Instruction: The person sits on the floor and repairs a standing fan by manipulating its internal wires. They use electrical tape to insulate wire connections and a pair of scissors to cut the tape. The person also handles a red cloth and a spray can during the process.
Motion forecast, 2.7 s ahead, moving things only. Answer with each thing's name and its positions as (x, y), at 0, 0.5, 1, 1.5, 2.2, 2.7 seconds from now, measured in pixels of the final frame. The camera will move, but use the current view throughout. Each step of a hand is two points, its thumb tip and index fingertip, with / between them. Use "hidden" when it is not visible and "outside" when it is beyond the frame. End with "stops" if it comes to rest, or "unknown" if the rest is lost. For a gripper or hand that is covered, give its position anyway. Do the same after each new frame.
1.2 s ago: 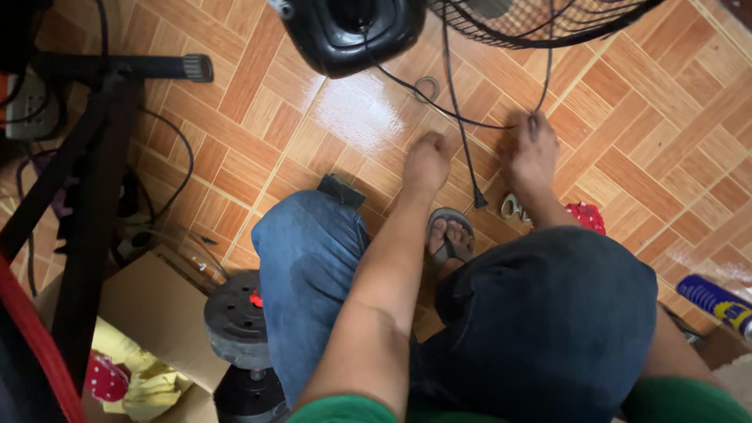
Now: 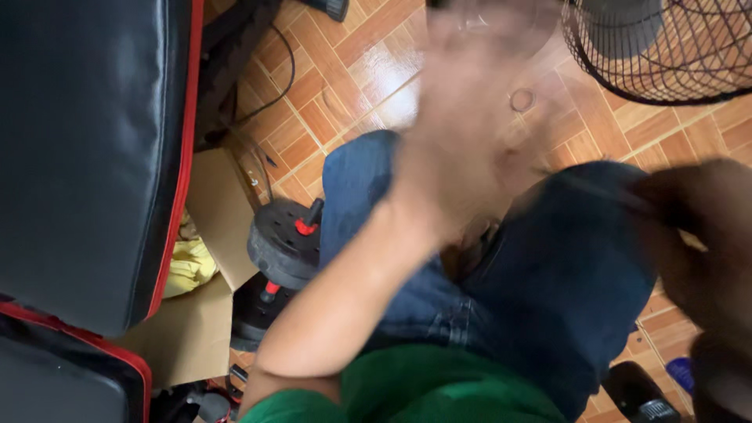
black power cord with plug: (593, 189) (479, 190) (439, 158) (388, 210) (374, 232) (362, 227)
left hand: (527, 113)/(539, 58) (374, 131)/(365, 151) (390, 122)/(374, 95) (367, 128)/(359, 119) (359, 104)/(358, 106) (252, 181)/(213, 181)
right hand: (624, 215)/(639, 194) (616, 246)/(629, 247) (533, 229)/(566, 197) unknown

